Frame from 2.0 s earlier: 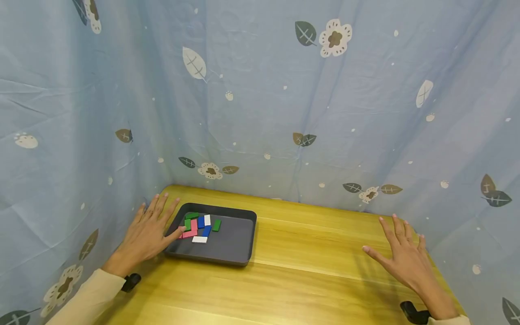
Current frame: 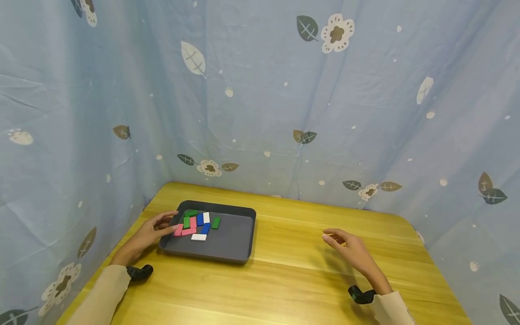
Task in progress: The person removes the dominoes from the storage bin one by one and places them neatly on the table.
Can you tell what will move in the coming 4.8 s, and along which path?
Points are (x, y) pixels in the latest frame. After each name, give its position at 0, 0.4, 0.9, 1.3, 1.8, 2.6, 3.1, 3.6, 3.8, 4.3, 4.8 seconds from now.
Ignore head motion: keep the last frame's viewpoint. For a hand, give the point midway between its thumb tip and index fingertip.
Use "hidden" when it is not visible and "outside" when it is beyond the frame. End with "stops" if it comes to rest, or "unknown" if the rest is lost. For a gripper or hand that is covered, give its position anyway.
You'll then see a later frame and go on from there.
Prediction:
green domino: (216, 222) (216, 222) (216, 222) (216, 222) (216, 222) (216, 222) (215, 223) (215, 223) (216, 222) (222, 215) (237, 211)
right hand: (321, 235) (305, 231) (276, 220) (256, 215) (237, 216) (218, 221) (214, 223) (214, 224) (214, 223) (220, 216) (236, 212)

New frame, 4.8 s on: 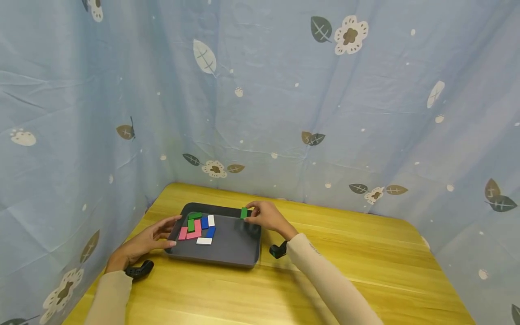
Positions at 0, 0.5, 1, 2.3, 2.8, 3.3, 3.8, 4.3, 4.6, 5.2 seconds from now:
green domino: (244, 213) (263, 213) (277, 214) (291, 222) stops
right hand: (242, 214) (261, 215) (275, 215) (290, 222) (290, 223) (289, 219) (274, 209) (251, 209) (237, 211) (217, 217)

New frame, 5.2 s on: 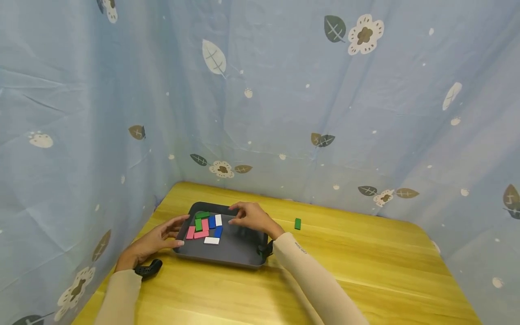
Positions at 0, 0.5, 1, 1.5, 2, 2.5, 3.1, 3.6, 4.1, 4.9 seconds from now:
white domino: (219, 220) (219, 220) (219, 220) (219, 220) (218, 220) (216, 221) (217, 219) (220, 219) (234, 213) (266, 211)
right hand: (226, 217) (223, 222) (222, 225) (220, 224) (217, 222) (217, 221) (216, 221) (218, 222) (230, 215) (263, 213)

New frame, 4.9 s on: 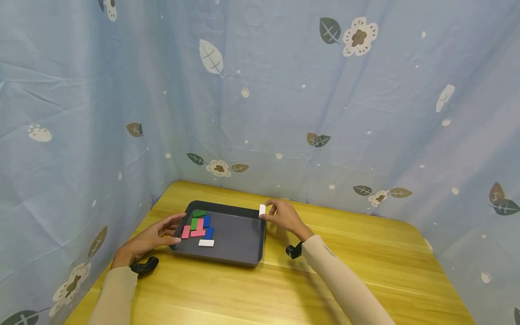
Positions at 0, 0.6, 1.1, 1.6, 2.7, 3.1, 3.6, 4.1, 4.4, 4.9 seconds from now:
white domino: (262, 209) (289, 213) (301, 219) (304, 222) hidden hidden hidden (303, 224) stops
right hand: (259, 212) (286, 214) (298, 220) (302, 224) (297, 217) (281, 212) (259, 209) (234, 213) (219, 222) (209, 230)

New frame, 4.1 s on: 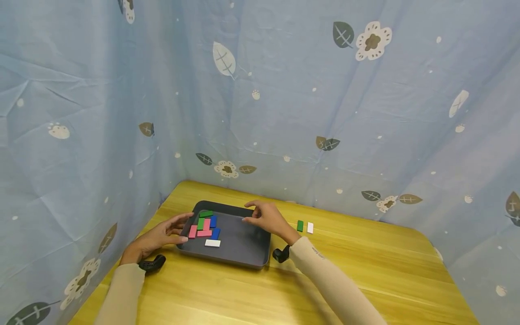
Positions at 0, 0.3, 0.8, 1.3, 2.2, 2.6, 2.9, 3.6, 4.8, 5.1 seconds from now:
blue domino: (215, 234) (215, 234) (215, 234) (215, 233) (222, 230) (222, 229) (222, 229) (234, 225) (285, 219) (296, 221)
right hand: (241, 214) (226, 222) (216, 230) (213, 233) (223, 236) (219, 231) (219, 231) (231, 226) (282, 220) (293, 223)

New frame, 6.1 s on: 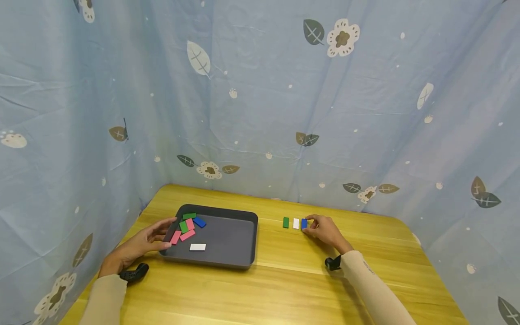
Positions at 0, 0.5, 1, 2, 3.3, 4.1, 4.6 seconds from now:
right hand: (302, 225) (304, 225) (302, 222) (253, 212) (201, 241) stops

